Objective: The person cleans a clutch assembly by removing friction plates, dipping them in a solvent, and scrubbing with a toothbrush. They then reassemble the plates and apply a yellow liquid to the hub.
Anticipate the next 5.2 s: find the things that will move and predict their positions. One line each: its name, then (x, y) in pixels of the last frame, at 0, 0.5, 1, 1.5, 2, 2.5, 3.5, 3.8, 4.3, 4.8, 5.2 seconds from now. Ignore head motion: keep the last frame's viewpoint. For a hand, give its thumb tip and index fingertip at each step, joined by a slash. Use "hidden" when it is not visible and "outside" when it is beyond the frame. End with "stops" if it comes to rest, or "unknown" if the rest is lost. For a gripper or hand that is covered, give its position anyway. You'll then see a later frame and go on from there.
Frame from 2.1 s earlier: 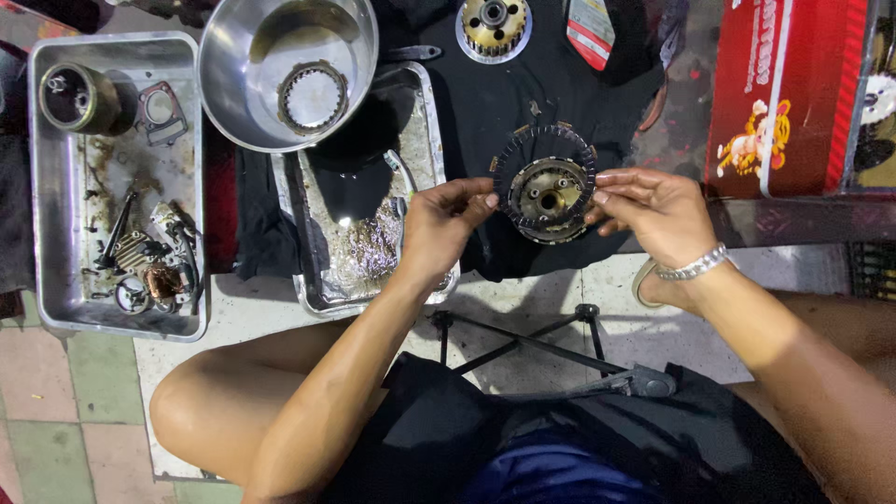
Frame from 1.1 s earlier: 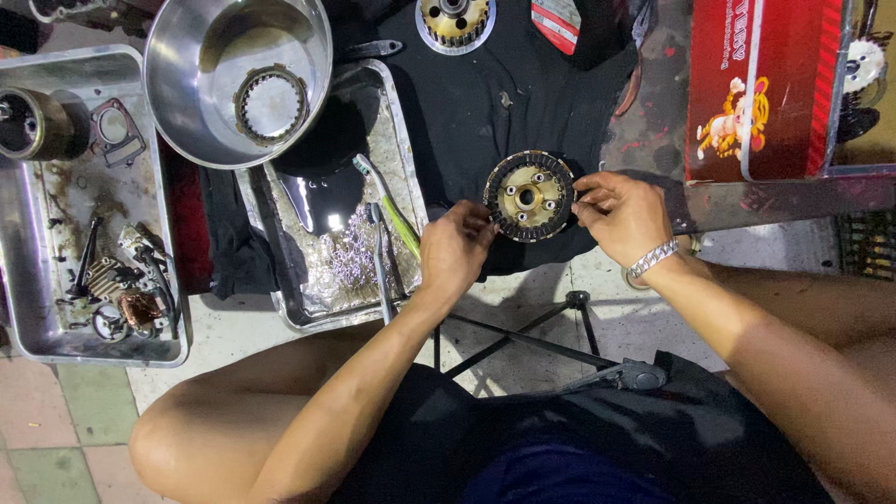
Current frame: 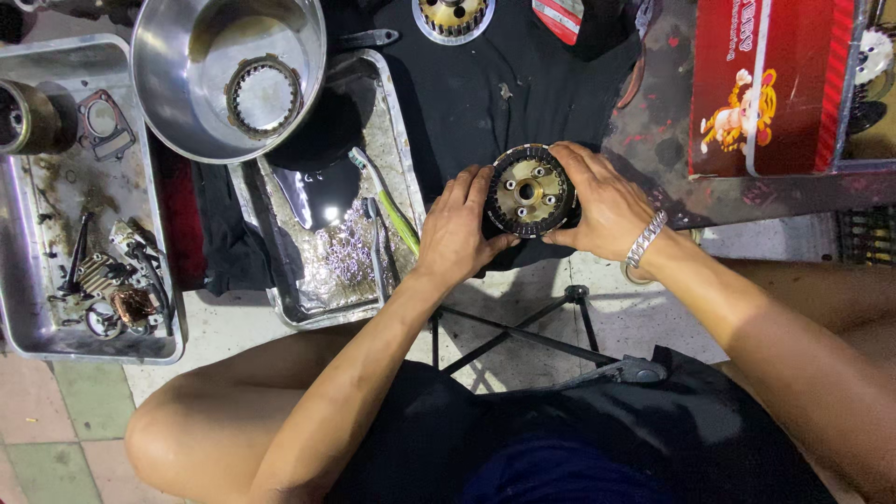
black clutch friction plate ring: (529, 192) (528, 190) (530, 192) (530, 191) (535, 181) (541, 157) (538, 154) (535, 155) (534, 155) (532, 155) (517, 147)
left hand: (513, 244)/(485, 165) (511, 243)/(486, 164) (505, 234)/(487, 166) (503, 235)/(487, 168) (501, 225)/(465, 164) (486, 222)/(489, 196) (480, 219)/(475, 188) (468, 207)/(475, 191) (468, 210)/(473, 190) (464, 204)/(473, 189) (458, 203)/(461, 186)
right hand: (549, 242)/(554, 146) (545, 238)/(556, 144) (551, 240)/(557, 143) (549, 239)/(555, 146) (544, 228)/(574, 130) (555, 202)/(572, 121) (545, 213)/(570, 138) (542, 214)/(566, 141) (541, 211)/(563, 141) (539, 213)/(564, 141) (523, 205)/(543, 131)

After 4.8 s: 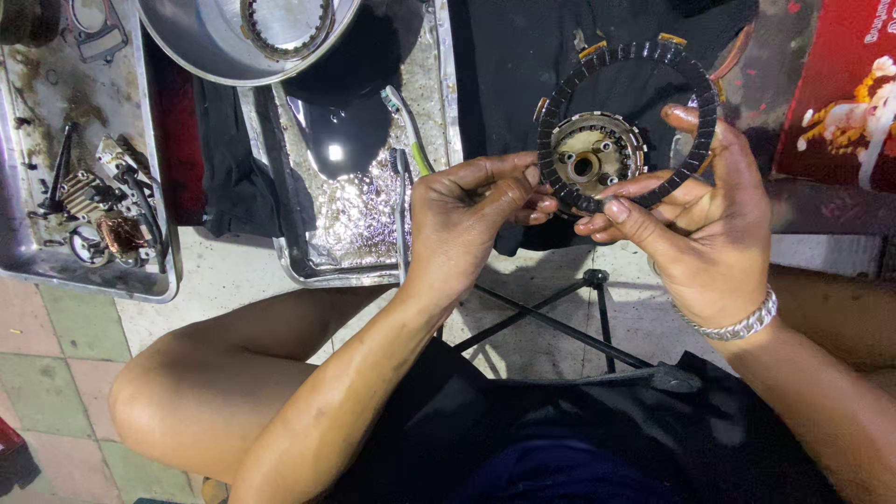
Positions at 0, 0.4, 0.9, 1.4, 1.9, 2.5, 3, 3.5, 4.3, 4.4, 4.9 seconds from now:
black clutch friction plate ring: (627, 127) (611, 114) (559, 70) outside outside outside outside outside outside stops
left hand: (529, 176)/(539, 158) (520, 173)/(523, 152) (374, 42)/(380, 50) outside (337, 42)/outside outside outside outside outside outside outside
right hand: (621, 201)/(672, 115) (604, 188)/(653, 97) (565, 137)/(596, 52) (479, 43)/outside outside outside outside outside outside stops

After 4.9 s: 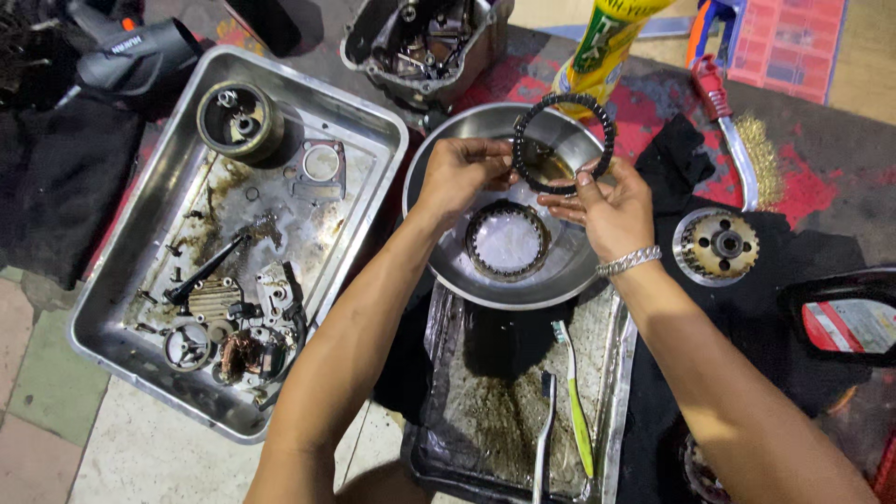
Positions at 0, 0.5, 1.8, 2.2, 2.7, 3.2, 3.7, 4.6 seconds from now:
black clutch friction plate ring: (563, 144) (552, 141) (791, 421) (713, 414) (707, 416) (708, 417) (709, 415) (718, 420)
left hand: (506, 161)/(510, 151) (475, 161)/(480, 140) (731, 424)/(722, 411) (662, 406)/(659, 394) (665, 409)/(654, 403) (667, 408)/(658, 397) (683, 417)/(675, 386) (697, 429)/(696, 389)
right hand: (581, 175)/(580, 164) (582, 172)/(588, 156) (834, 454)/(824, 426) (749, 435)/(753, 432) (747, 439)/(750, 435) (744, 446)/(749, 442) (734, 446)/(740, 442) (733, 451)/(737, 451)

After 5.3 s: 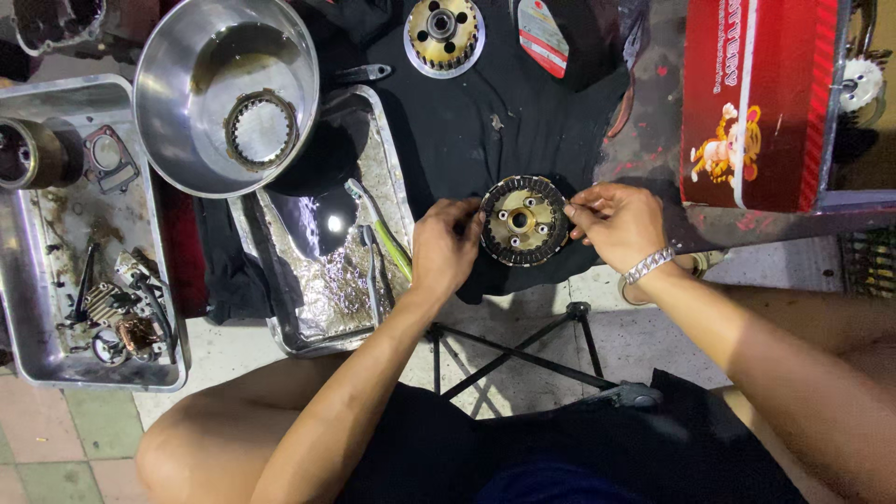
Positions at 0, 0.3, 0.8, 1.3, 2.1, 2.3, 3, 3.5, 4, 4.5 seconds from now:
left hand: (480, 217)/(477, 203) (480, 215)/(478, 201) (478, 217)/(476, 201) (480, 211)/(475, 206) (504, 264)/(473, 206) (502, 263)/(476, 209) (505, 258)/(472, 211) (509, 257)/(473, 203) (513, 259)/(524, 238) (520, 257)/(524, 234)
right hand: (568, 207)/(572, 205) (570, 211)/(572, 209) (566, 209)/(566, 208) (565, 210)/(569, 205) (544, 262)/(575, 192) (537, 261)/(569, 190) (556, 238)/(564, 190) (555, 228)/(561, 189) (555, 228)/(565, 230) (556, 228)/(563, 225)

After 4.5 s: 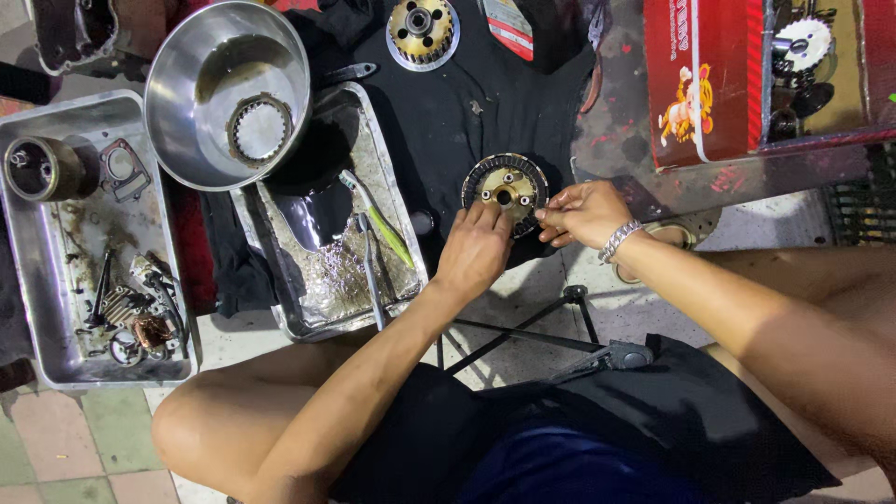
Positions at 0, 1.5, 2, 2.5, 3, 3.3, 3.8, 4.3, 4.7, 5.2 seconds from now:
left hand: (506, 240)/(508, 217) (465, 186)/(463, 182) (467, 184)/(467, 183) (478, 195)/(458, 184) (476, 210)/(466, 212) (461, 204)/(447, 204) (468, 201)/(456, 178) (474, 183)/(477, 165) (479, 179)/(480, 163) (483, 176)/(494, 161)
right hand: (540, 213)/(548, 211) (544, 209)/(548, 207) (543, 201)/(547, 204) (543, 199)/(549, 201) (540, 201)/(546, 201) (541, 203)/(549, 202) (550, 195)/(552, 184) (546, 200)/(551, 193) (540, 201)/(547, 195) (535, 211)/(546, 209)

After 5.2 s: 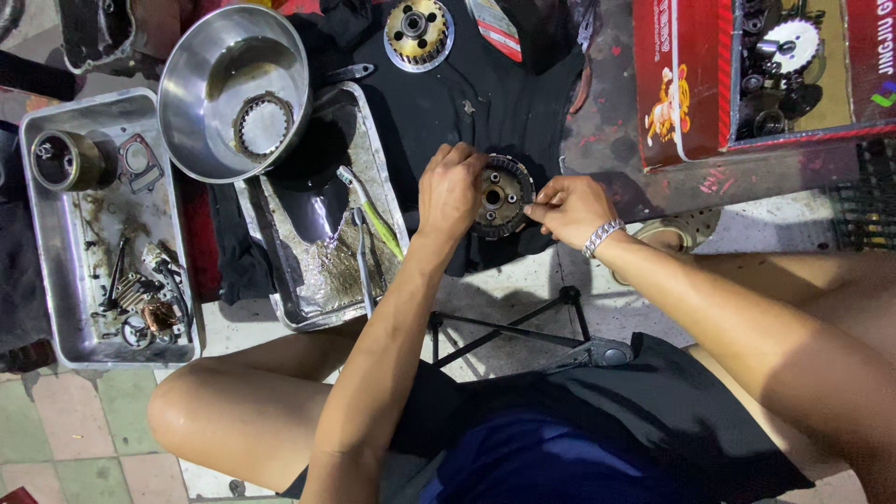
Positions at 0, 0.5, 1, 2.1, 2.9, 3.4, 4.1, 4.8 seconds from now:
left hand: (475, 173)/(485, 159) (483, 169)/(489, 153) (460, 194)/(454, 184) (459, 186)/(450, 185) (460, 189)/(458, 192) (462, 196)/(464, 197) (479, 204)/(463, 208) (473, 203)/(459, 204)
right hand: (528, 208)/(539, 207) (535, 202)/(540, 208) (539, 205)/(539, 208) (538, 205)/(540, 209) (541, 196)/(549, 196) (528, 213)/(553, 182) (537, 198)/(551, 180) (532, 193)/(542, 166)

